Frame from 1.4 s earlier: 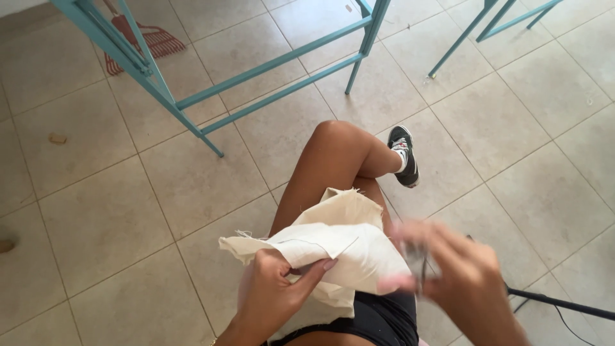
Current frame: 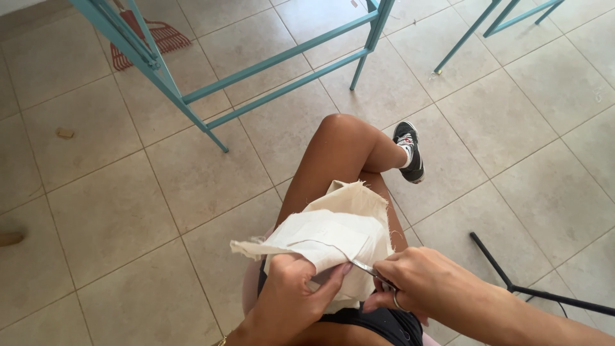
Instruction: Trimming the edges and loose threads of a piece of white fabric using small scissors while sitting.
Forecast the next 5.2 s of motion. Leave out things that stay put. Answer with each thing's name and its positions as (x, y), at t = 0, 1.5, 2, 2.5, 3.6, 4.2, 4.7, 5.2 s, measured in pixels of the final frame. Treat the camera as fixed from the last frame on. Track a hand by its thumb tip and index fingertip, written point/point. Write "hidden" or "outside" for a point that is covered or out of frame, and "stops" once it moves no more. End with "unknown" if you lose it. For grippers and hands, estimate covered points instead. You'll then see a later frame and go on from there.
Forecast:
white fabric piece: (329, 240) (337, 246) (334, 245) (332, 243) (334, 247) (346, 245) (326, 226) (342, 241)
small metal scissors: (375, 275) (395, 259) (381, 311) (381, 291) (408, 299) (420, 245) (405, 262) (387, 236)
left hand: (347, 270)/(344, 261) (356, 281)/(336, 285) (357, 276)/(344, 270) (354, 278)/(342, 273) (359, 283)/(354, 271) (355, 277)/(328, 290) (337, 267)/(330, 229) (339, 243)/(312, 241)
right hand: (365, 313)/(395, 292) (359, 263)/(369, 272) (361, 343)/(386, 326) (359, 327)/(386, 327) (372, 316)/(390, 312) (381, 240)/(388, 247) (384, 269)/(366, 225) (357, 234)/(365, 216)

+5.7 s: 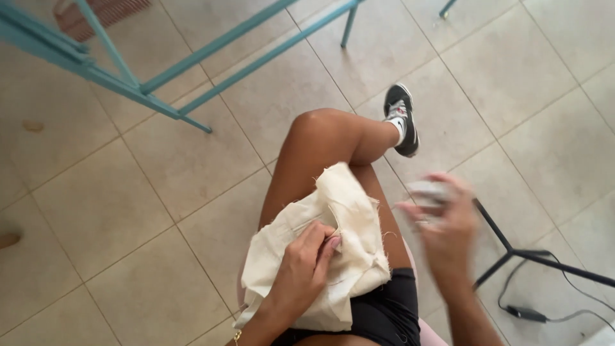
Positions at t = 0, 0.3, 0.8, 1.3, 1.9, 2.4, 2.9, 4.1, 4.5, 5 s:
white fabric piece: (322, 245) (324, 212) (325, 207) (327, 214) (327, 217) (331, 222) (331, 218) (327, 220) (331, 222) (330, 229)
small metal scissors: (429, 200) (356, 249) (359, 243) (364, 252) (384, 216) (403, 225) (426, 189) (373, 253) (408, 207) (403, 215)
left hand: (334, 239)/(334, 248) (340, 221)/(341, 230) (344, 220)/(345, 229) (348, 229)/(348, 238) (348, 226)/(346, 237) (344, 225)/(337, 228) (346, 218)/(348, 220) (360, 224)/(357, 237) (358, 224)/(354, 235) (349, 221)/(346, 228)
right hand: (392, 213)/(414, 189) (338, 280)/(347, 277) (347, 267)/(350, 267) (343, 271)/(349, 270) (354, 232)/(378, 211) (366, 225)/(384, 212) (397, 203)/(419, 178) (355, 273)/(364, 271) (387, 220)/(399, 206) (371, 217)/(394, 209)

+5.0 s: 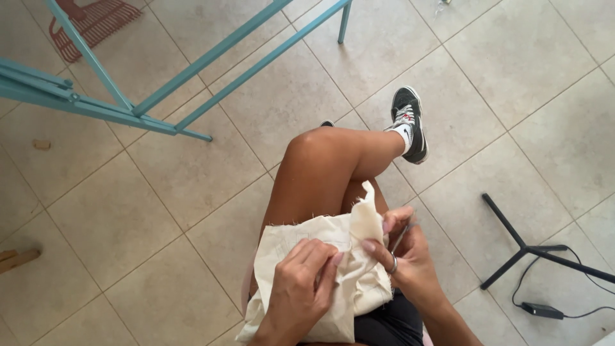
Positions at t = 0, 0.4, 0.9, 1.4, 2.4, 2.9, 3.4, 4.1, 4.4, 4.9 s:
small metal scissors: (399, 240) (387, 237) (364, 279) (369, 279) (377, 280) (377, 279) (401, 237) (419, 253) (445, 218) (381, 280)
left hand: (340, 254)/(337, 260) (344, 255)/(344, 262) (349, 251)/(350, 255) (355, 256)/(355, 261) (354, 264)/(355, 273) (354, 269)/(355, 275) (351, 271)/(348, 276) (346, 264)/(334, 281) (343, 262)/(346, 271) (356, 263)/(363, 261)
right hand: (365, 242)/(389, 232) (368, 233)/(382, 222) (345, 313)/(357, 305) (352, 306)/(370, 304) (354, 304)/(363, 301) (354, 304)/(364, 300) (380, 264)/(390, 233) (374, 257)/(385, 231) (397, 241)/(424, 197) (365, 318)/(383, 290)

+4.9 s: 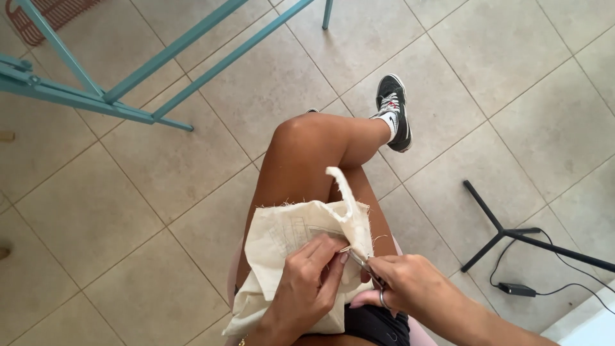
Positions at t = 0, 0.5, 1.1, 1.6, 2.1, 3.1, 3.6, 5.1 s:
small metal scissors: (369, 270) (370, 269) (373, 269) (383, 232) (390, 249) (347, 291) (348, 288) (373, 260)
left hand: (344, 254)/(352, 252) (346, 253)/(351, 255) (352, 260)/(356, 266) (346, 263)/(345, 268) (322, 261)/(321, 274) (312, 276)/(321, 285) (318, 277)/(327, 284) (325, 288)/(315, 288)
right hand: (353, 308)/(371, 280) (354, 300)/(372, 276) (354, 302)/(379, 278) (349, 268)/(358, 220) (355, 259)/(386, 263) (333, 344)/(359, 308) (333, 339)/(362, 303) (336, 273)/(367, 275)

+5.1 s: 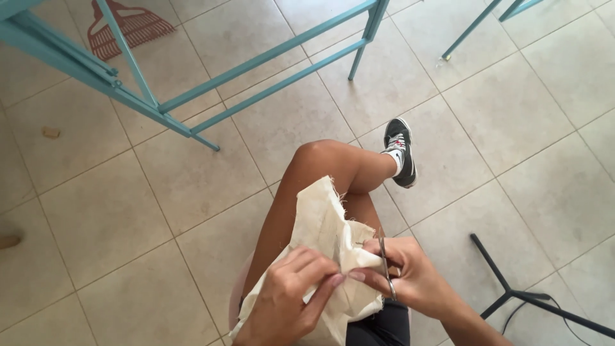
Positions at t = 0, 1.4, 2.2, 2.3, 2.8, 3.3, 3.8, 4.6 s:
white fabric piece: (325, 252) (327, 252) (327, 252) (327, 252) (331, 258) (327, 260) (329, 257) (324, 265)
small metal scissors: (385, 264) (357, 295) (358, 299) (357, 297) (398, 265) (378, 263) (388, 266) (361, 263)
left hand: (343, 278)/(333, 279) (332, 269)/(339, 271) (332, 272)/(337, 274) (332, 272)/(338, 276) (332, 274)/(336, 275) (327, 277)/(330, 278) (341, 276)/(337, 271) (338, 285)/(336, 288)
right hand: (351, 272)/(379, 278) (339, 332)/(365, 307) (342, 340)/(367, 313) (342, 340)/(366, 313) (357, 289)/(359, 249) (343, 266)/(354, 273) (353, 270)/(363, 279) (341, 273)/(341, 279)

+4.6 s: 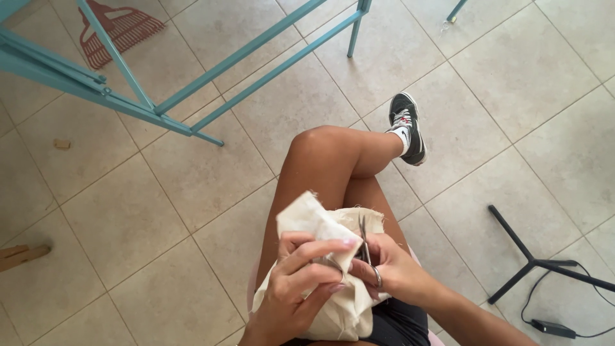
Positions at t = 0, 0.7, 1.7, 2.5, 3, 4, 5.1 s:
white fabric piece: (327, 258) (331, 246) (335, 255) (327, 252) (331, 258) (339, 260) (330, 253)
small metal scissors: (367, 252) (364, 299) (397, 245) (378, 264) (385, 267) (412, 229) (361, 285)
left hand: (340, 280)/(340, 282) (331, 267)/(335, 274) (333, 272)/(337, 276) (325, 267)/(325, 273) (351, 279)/(329, 270) (327, 264)/(330, 274) (326, 263)/(329, 280)
right hand: (346, 265)/(347, 270) (343, 334)/(365, 320) (372, 280)/(355, 215) (343, 273)/(363, 257) (347, 266)/(367, 275) (395, 247)/(403, 221) (345, 326)/(367, 305)

